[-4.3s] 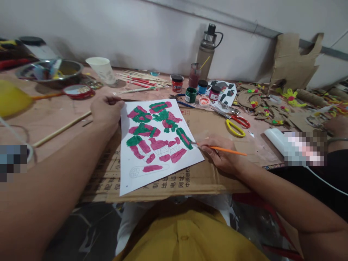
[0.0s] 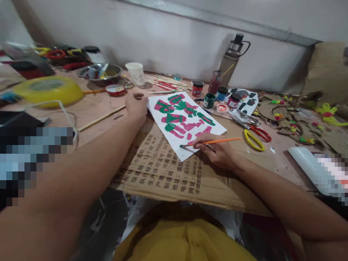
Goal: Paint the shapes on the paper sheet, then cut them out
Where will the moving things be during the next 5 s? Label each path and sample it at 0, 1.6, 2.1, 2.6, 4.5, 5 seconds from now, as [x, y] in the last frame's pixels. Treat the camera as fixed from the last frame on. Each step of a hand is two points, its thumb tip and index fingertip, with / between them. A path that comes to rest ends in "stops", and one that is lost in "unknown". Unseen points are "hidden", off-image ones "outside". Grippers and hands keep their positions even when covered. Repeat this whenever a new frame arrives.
orange paintbrush: [210, 142] [217, 137] [214, 140] [213, 139] [216, 135] [214, 136]
right hand: [195, 146]/[191, 149] [196, 138]/[199, 145] [194, 140]/[197, 147] [191, 139]/[192, 144] [196, 140]/[198, 147] [193, 141]/[194, 146]

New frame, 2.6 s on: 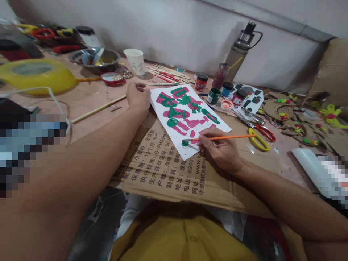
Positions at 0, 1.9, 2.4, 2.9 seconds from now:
right hand: [196, 137]/[197, 143] [201, 138]/[203, 146] [198, 139]/[199, 144] [197, 136]/[199, 142]

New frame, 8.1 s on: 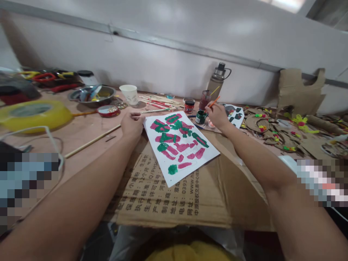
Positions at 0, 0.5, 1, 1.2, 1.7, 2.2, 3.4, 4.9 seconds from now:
paper sheet with pink and green painted shapes: [178, 143] [179, 143] [180, 144] [180, 144] [179, 143] [178, 144] [173, 147] [167, 148]
orange paintbrush: [210, 106] [223, 119] [215, 133] [218, 129] [215, 133] [218, 134] [202, 141] [179, 124]
right hand: [205, 106]/[205, 111] [216, 114]/[215, 120] [211, 126]/[210, 133] [214, 120]/[213, 129] [210, 127]/[210, 134] [210, 130]/[209, 137] [192, 139]/[195, 142] [165, 121]/[171, 130]

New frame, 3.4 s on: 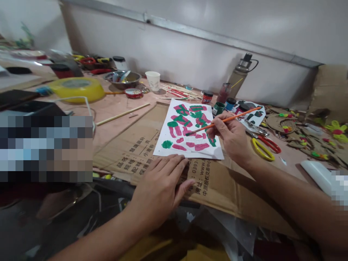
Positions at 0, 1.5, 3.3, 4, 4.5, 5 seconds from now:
paper sheet with pink and green painted shapes: [189, 128] [183, 129] [194, 136] stops
orange paintbrush: [222, 122] [198, 108] [203, 109] [200, 111] stops
left hand: [190, 175]/[188, 162] [189, 170]/[185, 161] [175, 108]/[174, 115] [178, 109]/[176, 114] stops
right hand: [213, 116]/[214, 124] [184, 103]/[189, 113] [195, 103]/[198, 115] [189, 107]/[193, 117] [186, 109]/[190, 118] [185, 109]/[190, 118]

